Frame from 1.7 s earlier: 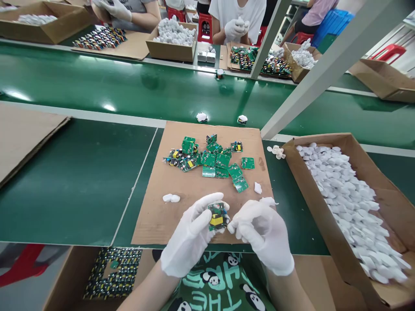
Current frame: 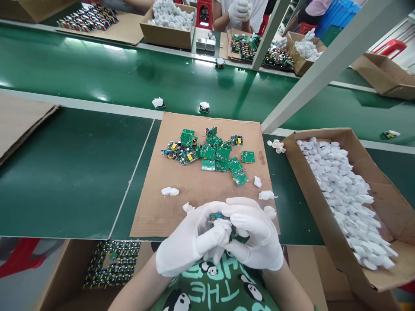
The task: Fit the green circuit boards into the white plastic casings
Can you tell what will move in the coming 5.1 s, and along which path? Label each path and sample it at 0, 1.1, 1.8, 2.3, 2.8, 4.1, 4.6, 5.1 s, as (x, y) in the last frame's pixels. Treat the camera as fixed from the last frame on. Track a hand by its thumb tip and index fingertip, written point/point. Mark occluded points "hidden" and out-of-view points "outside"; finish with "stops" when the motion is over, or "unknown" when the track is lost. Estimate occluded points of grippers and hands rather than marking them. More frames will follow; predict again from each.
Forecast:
green circuit board: (224, 225) (221, 225) (229, 228) (224, 230) (223, 231) hidden (152, 108) (152, 108)
white plastic casing: (222, 228) (227, 234) (228, 236) (224, 232) (226, 233) hidden (237, 110) (237, 110)
green circuit board: (208, 152) (208, 152) (208, 152) (208, 152) (208, 152) (208, 152) (204, 163) (199, 178)
white plastic casing: (267, 195) (267, 195) (267, 195) (267, 195) (267, 195) (267, 195) (263, 192) (275, 196)
left hand: (229, 225)/(235, 219) (243, 238)/(241, 235) (228, 214)/(236, 242) (245, 240)/(238, 243) (244, 256)/(232, 272) (195, 196)/(194, 181) (212, 158)/(218, 149) (207, 182)/(206, 161)
right hand: (227, 242)/(231, 218) (232, 253)/(232, 236) (234, 246)/(231, 239) (228, 243)/(241, 216) (238, 266)/(231, 232) (239, 113)/(240, 116) (264, 186)/(262, 177) (269, 197)/(264, 185)

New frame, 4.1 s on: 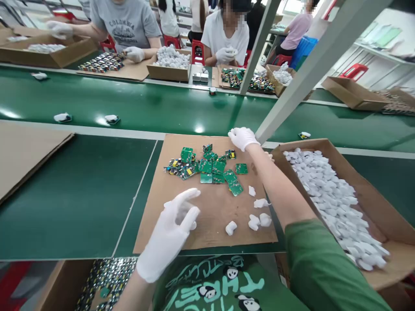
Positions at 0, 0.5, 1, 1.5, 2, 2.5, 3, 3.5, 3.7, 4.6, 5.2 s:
green circuit board: (206, 166) (203, 176) (200, 188) (209, 220) (211, 217) (216, 219) (214, 220) (214, 232) (217, 238) (218, 240) (213, 240)
white plastic casing: (261, 203) (258, 199) (268, 202) (240, 214) (230, 219) (225, 222) (220, 220) (215, 234) (219, 238) (220, 241) (217, 241)
left hand: (195, 205)/(194, 192) (210, 171)/(214, 163) (205, 192)/(204, 173) (204, 214)/(209, 204) (204, 213)/(208, 202) (212, 222)/(214, 208) (211, 222)/(210, 199) (233, 239)/(228, 240) (225, 245)/(235, 250) (229, 236)/(231, 255) (228, 245)/(229, 262)
right hand: (230, 132)/(232, 133) (258, 194)/(256, 186) (263, 203)/(257, 193) (233, 220)/(233, 208) (227, 227)/(229, 222) (229, 227)/(225, 220) (218, 234)/(227, 222) (214, 247)/(218, 224) (216, 266)/(216, 235) (216, 266)/(219, 242) (224, 267)/(216, 237)

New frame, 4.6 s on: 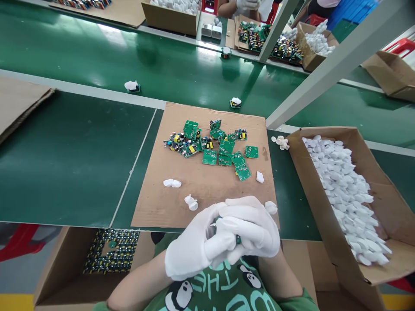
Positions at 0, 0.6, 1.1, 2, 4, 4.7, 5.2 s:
green circuit board: (224, 231) (218, 234) (220, 233) (213, 233) (208, 232) (245, 114) (226, 107)
white plastic casing: (226, 232) (223, 235) (228, 237) (214, 233) (212, 233) (248, 109) (226, 102)
left hand: (241, 232)/(239, 249) (240, 243)/(236, 258) (232, 231)/(239, 271) (237, 244)/(242, 243) (237, 263)/(222, 249) unknown
right hand: (217, 252)/(222, 229) (233, 266)/(224, 229) (218, 255)/(220, 233) (219, 238)/(212, 228) (223, 246)/(226, 227) (244, 119)/(243, 121) (193, 157)/(188, 148)

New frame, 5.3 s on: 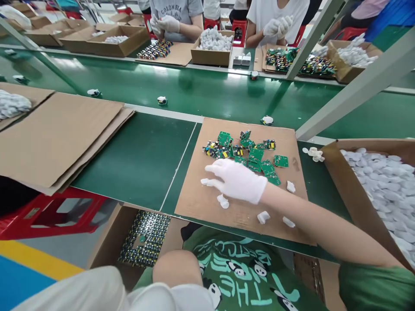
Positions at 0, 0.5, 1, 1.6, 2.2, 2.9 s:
green circuit board: (211, 149) (211, 149) (206, 159) (248, 186) (247, 196) (253, 210)
white plastic casing: (206, 181) (235, 176) (271, 195) (281, 200) (262, 202) (253, 211)
right hand: (213, 178)/(210, 173) (233, 181)/(224, 178) (277, 196)/(262, 186) (282, 196)/(281, 199) (260, 210)/(260, 200) (252, 222)/(258, 195)

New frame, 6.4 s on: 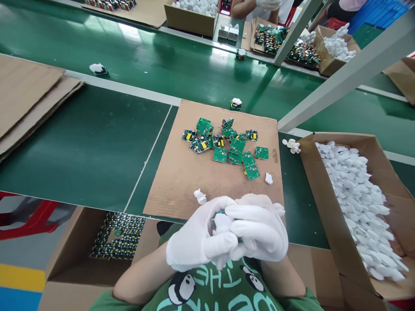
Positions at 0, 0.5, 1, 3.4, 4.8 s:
green circuit board: (220, 221) (225, 225) (225, 227) (246, 105) (246, 105)
white plastic casing: (224, 225) (231, 231) (233, 232) (247, 102) (247, 102)
green circuit board: (206, 142) (206, 142) (206, 142) hidden (230, 205)
white plastic casing: (279, 209) (279, 209) (279, 209) (279, 209) (243, 207)
left hand: (246, 239)/(236, 229) (230, 229)/(244, 241) (243, 250)/(238, 250) unknown
right hand: (217, 245)/(219, 222) (236, 256)/(232, 216) (235, 259)/(232, 217) (268, 211)/(267, 198) (246, 212)/(242, 202)

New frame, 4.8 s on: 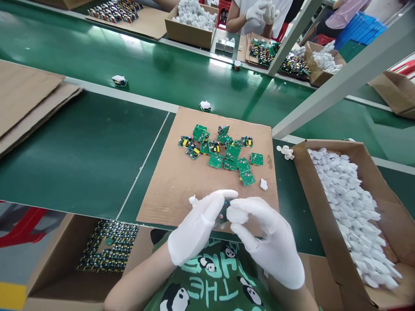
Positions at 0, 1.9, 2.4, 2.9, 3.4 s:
green circuit board: (224, 212) (227, 220) (226, 228) (225, 228) (226, 235)
white plastic casing: (237, 214) (228, 226) (232, 233) (232, 238) (233, 239)
left hand: (226, 200)/(236, 195) (249, 234)/(245, 233) (247, 240)/(251, 224) (239, 228)/(246, 227) (244, 241)/(253, 231)
right hand: (240, 219)/(235, 209) (228, 249)/(242, 212) (235, 240)/(231, 221) unknown

